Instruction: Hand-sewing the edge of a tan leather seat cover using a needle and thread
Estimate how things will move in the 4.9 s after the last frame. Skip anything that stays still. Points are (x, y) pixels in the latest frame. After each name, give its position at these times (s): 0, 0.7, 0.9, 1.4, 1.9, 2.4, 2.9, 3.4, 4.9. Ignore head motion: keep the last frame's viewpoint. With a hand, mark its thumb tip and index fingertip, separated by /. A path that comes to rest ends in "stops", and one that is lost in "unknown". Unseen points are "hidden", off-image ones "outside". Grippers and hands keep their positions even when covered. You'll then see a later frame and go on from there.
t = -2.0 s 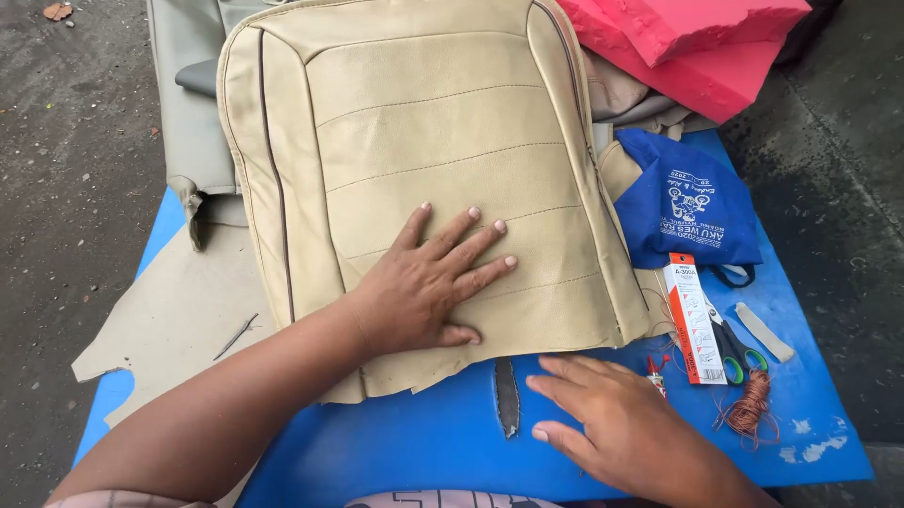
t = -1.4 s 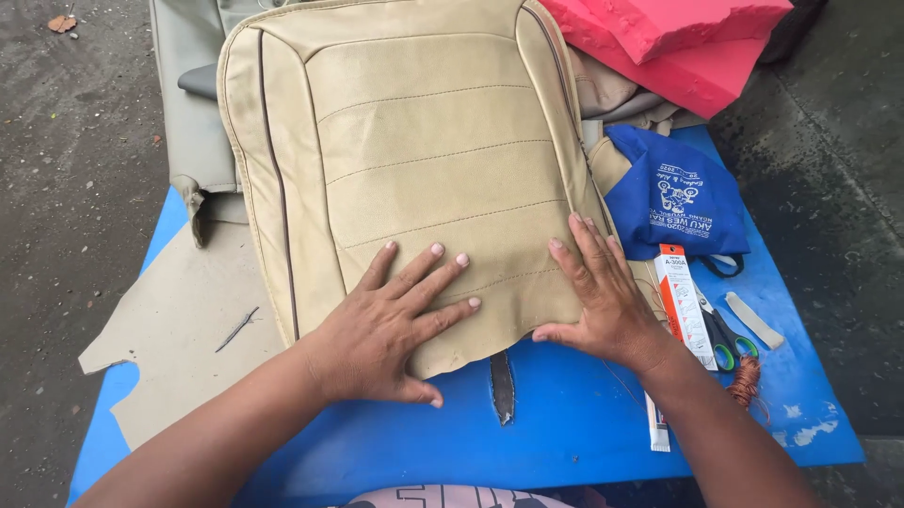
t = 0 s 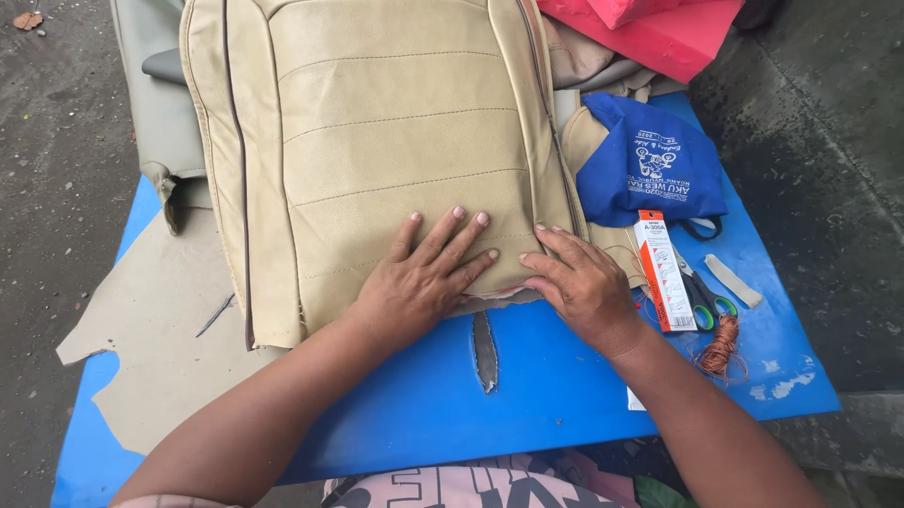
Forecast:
glue tube with red cap: (634, 399) (634, 399) (642, 355) (560, 359) (543, 339) (533, 337) (518, 337) (517, 332) (697, 258)
left hand: (464, 304)/(492, 257) (453, 290)/(499, 251) (452, 295)/(499, 251) (532, 367)/(544, 327) (487, 314)/(500, 306) (481, 310)/(497, 305) (480, 315)/(492, 300) (477, 303)/(477, 301) (520, 361)/(533, 346)
right hand: (530, 276)/(529, 257) (631, 331)/(641, 314) (624, 347)/(633, 313) (544, 372)/(568, 351) (574, 378)/(575, 346) (570, 369)/(567, 352) (551, 364)/(550, 349) (543, 366)/(542, 350) (703, 285)/(709, 272)

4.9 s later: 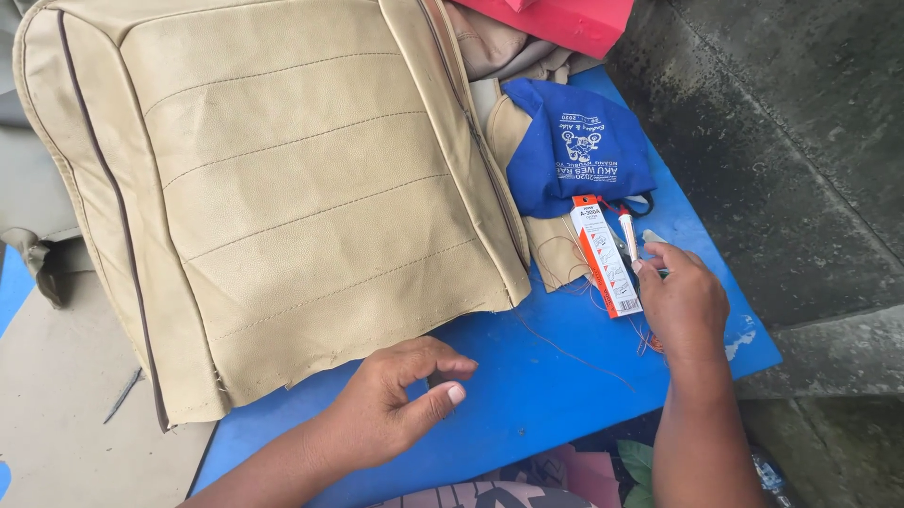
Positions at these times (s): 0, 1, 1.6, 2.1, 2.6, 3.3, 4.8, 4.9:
tan leather seat cover: (290, 162) (290, 162) (290, 162) (281, 178) (291, 185) (304, 175) (294, 168) (294, 173)
needle with orange thread: (562, 279) (535, 329) (563, 343) (503, 412) (520, 405) (562, 328) (538, 325) (539, 326)
left hand: (460, 389)/(474, 368) (473, 390)/(482, 344) (454, 479)/(478, 473) (467, 379)/(469, 343) (484, 360)/(483, 335) (510, 305)/(524, 315) (504, 308)/(517, 318) (503, 310)/(517, 318)
right hand: (640, 263)/(644, 248) (590, 281)/(577, 289) (635, 212)/(633, 217) (493, 313)/(489, 281) (490, 330)/(482, 301) (554, 276)/(541, 275) (544, 282)/(529, 282) (542, 282)/(528, 283)

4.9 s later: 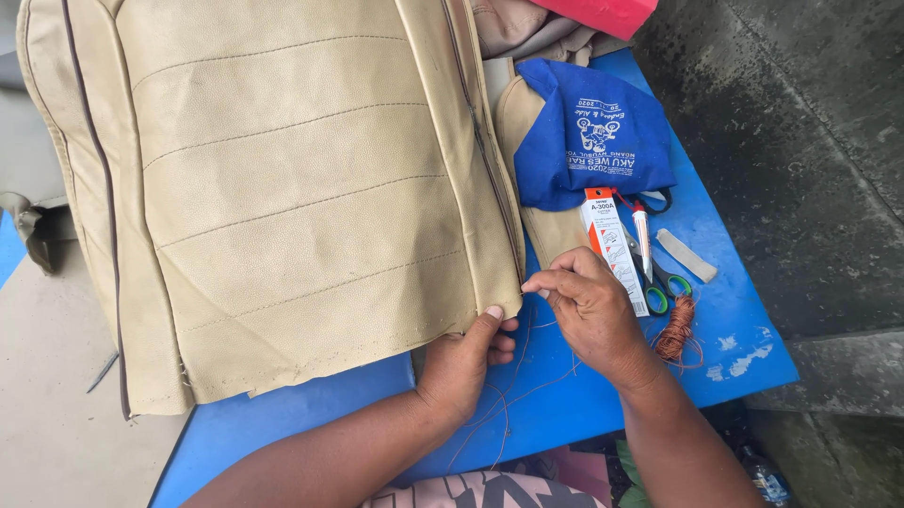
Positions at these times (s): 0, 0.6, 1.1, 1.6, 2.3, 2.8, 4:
tan leather seat cover: (278, 152) (272, 156) (276, 157) (271, 162) (272, 169) (262, 166) (266, 166)
needle with orange thread: (533, 329) (523, 334) (518, 342) (458, 399) (492, 370) (515, 362) (521, 360)
left hand: (497, 308)/(512, 317) (499, 304)/(512, 319) (502, 307)/(511, 326) (504, 326)/(521, 308) (490, 309)/(509, 304) (527, 347)/(516, 357) (530, 387)/(539, 358)
right hand: (540, 282)/(525, 282) (516, 293)/(511, 289) (514, 297)/(506, 287) (426, 485)/(416, 479) (487, 369)/(495, 378) (516, 336)/(522, 338) (513, 343)/(517, 340)

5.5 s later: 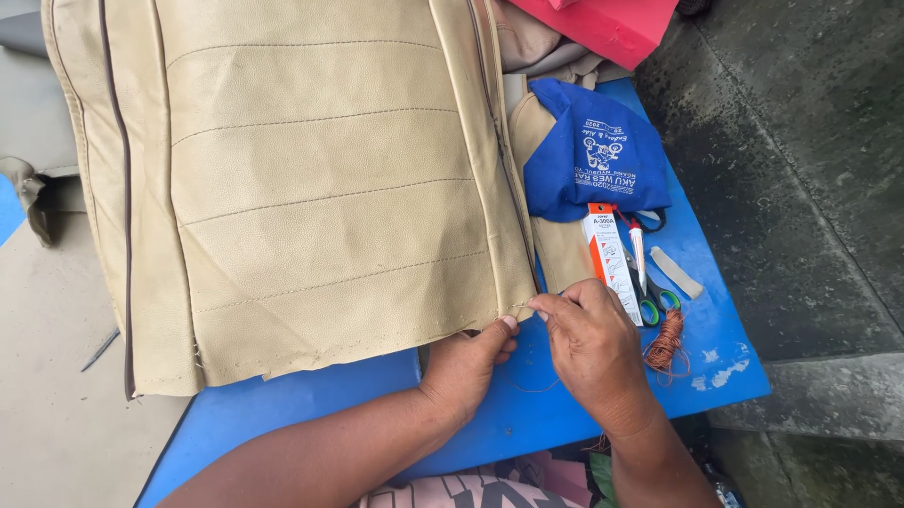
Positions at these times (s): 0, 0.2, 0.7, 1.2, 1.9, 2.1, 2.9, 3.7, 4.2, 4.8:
needle with orange thread: (525, 310) (519, 309) (530, 311) (531, 309) (527, 312) (526, 322) (480, 338) (482, 342) (468, 413) (498, 376)
right hand: (548, 306)/(533, 299) (542, 303)/(522, 297) (545, 308)/(528, 297) (542, 301)/(533, 293) (530, 311)/(525, 290) (527, 308)/(527, 301) (492, 337)/(478, 336) (497, 343)/(505, 338) outside (501, 370)/(516, 361)

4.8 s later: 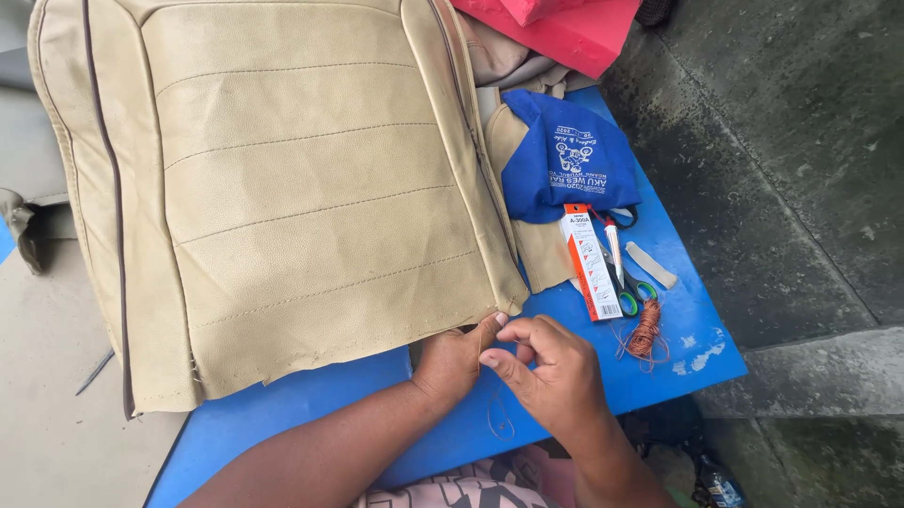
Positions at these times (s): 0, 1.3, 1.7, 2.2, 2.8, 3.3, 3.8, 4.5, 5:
tan leather seat cover: (285, 165) (284, 165) (287, 166) (287, 167) (254, 89) (261, 102) (271, 95) stops
needle with orange thread: (484, 364) (471, 356) (458, 416) (534, 351) (500, 314) (468, 303) (449, 255) (438, 264) (440, 263)
left hand: (500, 318)/(508, 319) (496, 325)/(501, 340) (504, 316)/(499, 323) (486, 320)/(483, 300) (340, 258)/(366, 265) (430, 256)/(426, 262) (436, 259)/(435, 268) (437, 261)/(438, 267) (418, 258)/(433, 271)
right hand: (486, 357)/(501, 349) (468, 337)/(490, 338) (460, 393)/(477, 407) (532, 264)/(532, 260) (463, 190)/(462, 182) (463, 227)/(447, 222) (467, 246)/(456, 243) (450, 244)/(444, 242) (448, 243)/(439, 244)

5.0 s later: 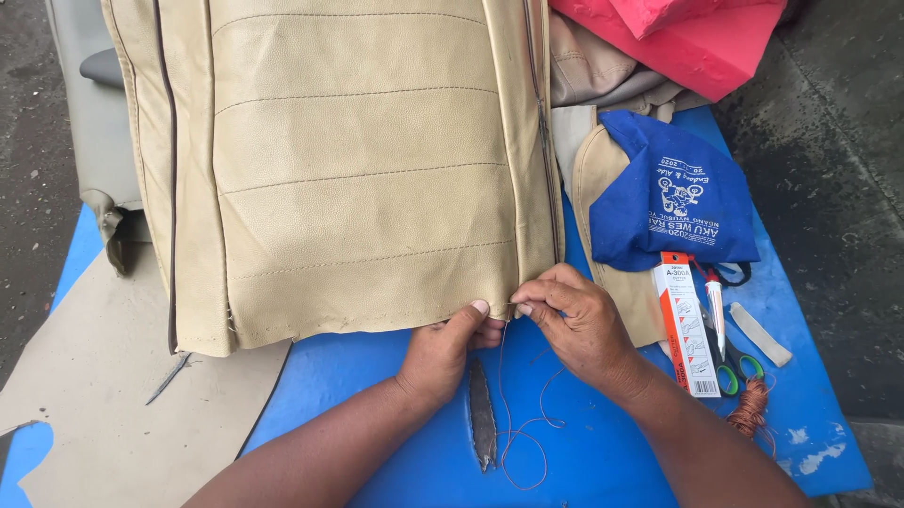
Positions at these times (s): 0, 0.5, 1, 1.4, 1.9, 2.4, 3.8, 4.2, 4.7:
needle with orange thread: (510, 317) (507, 319) (504, 318) (478, 315) (481, 382) (513, 352) (484, 415) (518, 392) (517, 391)
left hand: (484, 304)/(498, 317) (485, 303)/(503, 316) (486, 306)/(495, 316) (490, 299)/(499, 295) (489, 307)/(500, 317) (537, 383)/(532, 386) (500, 346)/(511, 354) (510, 395)/(504, 407) (514, 406)/(503, 402)
right hand: (521, 296)/(511, 296) (515, 295)/(506, 295) (524, 298)/(512, 297) (483, 312)/(483, 295) outside (518, 334)/(515, 326) outside outside (524, 500)/outside

